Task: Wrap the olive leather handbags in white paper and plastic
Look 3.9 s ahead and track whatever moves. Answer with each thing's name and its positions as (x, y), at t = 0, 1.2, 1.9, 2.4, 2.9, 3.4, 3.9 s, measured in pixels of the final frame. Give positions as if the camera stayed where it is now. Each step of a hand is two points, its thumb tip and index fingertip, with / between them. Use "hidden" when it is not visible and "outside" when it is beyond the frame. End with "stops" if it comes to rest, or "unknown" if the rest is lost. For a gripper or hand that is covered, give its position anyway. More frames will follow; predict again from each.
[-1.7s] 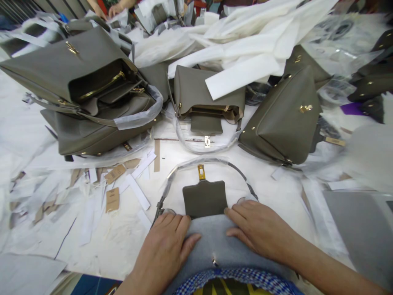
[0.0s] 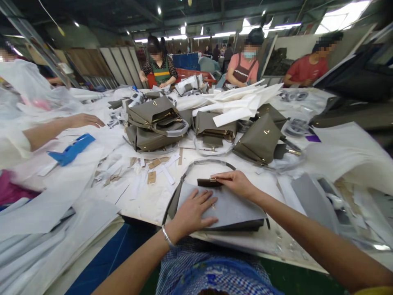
thin white wrapping sheet: (224, 209) (219, 215) (219, 215) (217, 214) (214, 212) (225, 210) hidden
left hand: (218, 222)/(218, 199) (214, 230)/(216, 224) (212, 229)/(220, 223) (210, 231)/(219, 224) (211, 230)/(220, 221) (210, 226)/(219, 219) unknown
right hand: (217, 179)/(210, 178) (221, 209)/(210, 210) (216, 210)/(212, 211) (214, 210)/(214, 211) (214, 211)/(214, 210) (238, 142)/(235, 142) unknown

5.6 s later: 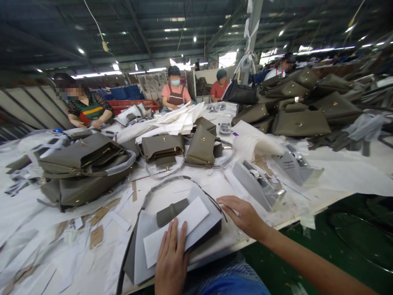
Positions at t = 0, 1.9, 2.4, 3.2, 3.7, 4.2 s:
thin white wrapping sheet: (178, 229) hidden hidden (177, 221) (178, 226) (175, 232)
rolled white foam strip: hidden hidden outside (198, 253) (197, 243) hidden
right hand: (224, 208)/(216, 203) outside outside (232, 238)/(223, 235) (217, 236)/(208, 235) (210, 229)/(197, 227)

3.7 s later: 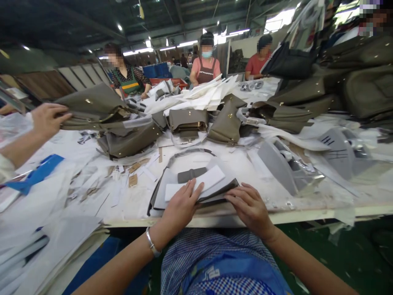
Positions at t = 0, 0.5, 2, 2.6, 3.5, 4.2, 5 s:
olive leather handbag: (195, 188) (193, 190) (174, 178) (174, 178) (180, 184) (184, 172) (178, 181)
thin white wrapping sheet: (196, 184) (193, 188) (162, 180) (161, 180) (171, 181) (176, 169) (166, 181)
flat white foam strip: (195, 184) (195, 186) (157, 183) (156, 182) (171, 180) (172, 175) (168, 179)
rolled white foam strip: (212, 199) hidden (187, 171) (190, 171) (203, 180) (198, 177) (199, 177)
left hand: (197, 203)/(202, 184) (203, 200)/(208, 186) (179, 185)/(171, 168) (178, 185)/(172, 168) (186, 190)/(189, 174) (189, 190)/(184, 171) (184, 187)/(183, 171)
right hand: (232, 199)/(224, 195) (226, 194)/(213, 189) (214, 165)/(212, 156) (214, 194)/(210, 195) (210, 183)/(206, 183) (335, 149)/(336, 141) (239, 160)/(237, 163)

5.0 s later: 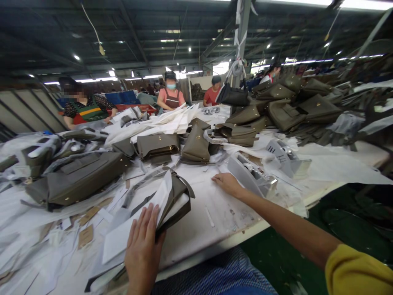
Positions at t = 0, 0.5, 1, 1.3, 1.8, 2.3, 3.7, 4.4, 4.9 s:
olive leather handbag: (150, 221) (149, 222) (149, 224) (148, 222) (146, 221) (146, 221) (167, 232) (167, 229) (161, 225)
thin white wrapping sheet: (135, 225) (133, 225) (134, 225) (134, 225) (129, 225) (129, 227) (169, 232) (168, 227) (158, 224)
flat white foam strip: (138, 223) (136, 224) (137, 225) (135, 225) (130, 225) (131, 224) (171, 230) (171, 228) (164, 221)
clear plastic strip: (214, 175) (213, 235) (219, 217) (222, 205) (224, 227) (211, 235) (184, 188) (175, 183) (180, 195)
left hand: (160, 226)/(156, 207) (158, 226)/(155, 207) (159, 227)/(156, 207) (157, 227)/(154, 207) (154, 227)/(148, 207) (155, 226)/(149, 206) (191, 238)/(192, 221) (189, 236)/(191, 219) (181, 228)/(183, 210)
right hand: (213, 179)/(212, 182) (208, 235)/(205, 236) (211, 188)/(207, 188) (217, 162)/(214, 162) (191, 213)/(182, 197) (184, 231)/(181, 208) (172, 199)/(180, 191) (173, 190)/(169, 180) (186, 204)/(178, 204)

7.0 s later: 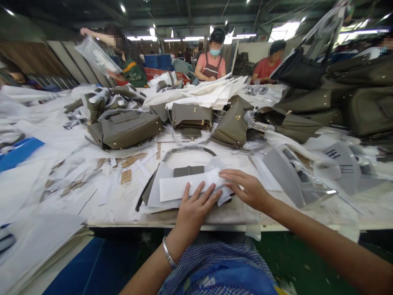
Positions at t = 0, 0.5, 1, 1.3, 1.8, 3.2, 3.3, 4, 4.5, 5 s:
clear plastic strip: (218, 182) (223, 197) (225, 214) (226, 219) (224, 197) (226, 220) (226, 220) (218, 189) (217, 189) (217, 181)
right hand: (226, 187)/(218, 181) (228, 219)/(223, 209) (232, 227)/(229, 227) (233, 226)/(226, 217) (233, 211)/(227, 211) (231, 225)/(223, 226) (233, 231)/(224, 232) (216, 182)/(214, 184) (213, 183)/(216, 182) (245, 176)/(241, 172)

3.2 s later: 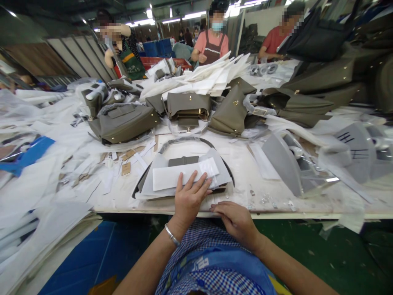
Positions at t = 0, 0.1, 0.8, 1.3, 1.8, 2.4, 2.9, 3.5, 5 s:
olive leather handbag: (184, 176) (185, 176) (181, 177) (180, 176) (178, 179) (175, 178) (174, 179) (175, 179) (178, 177)
thin white wrapping sheet: (185, 175) (186, 174) (181, 175) (178, 175) (178, 177) (175, 177) (174, 178) (175, 177) (178, 176)
clear plastic strip: (215, 206) (215, 207) (208, 178) (209, 177) (208, 170) (208, 172) (207, 172) (209, 172) (208, 176)
piece of clear tape: hidden hidden hidden hidden hidden (303, 157) (363, 188) (341, 206) (207, 174)
left hand: (209, 191)/(212, 180) (209, 190)/(212, 180) (205, 190)/(208, 186) (203, 189)/(207, 184) stops
right hand: (220, 212)/(212, 212) (221, 217)/(212, 218) (206, 171)/(204, 173) (206, 172)/(208, 170) (236, 165)/(232, 160) (298, 150)/(302, 160) (371, 180)/(362, 190) (343, 204)/(338, 205) (207, 176)/(208, 172)

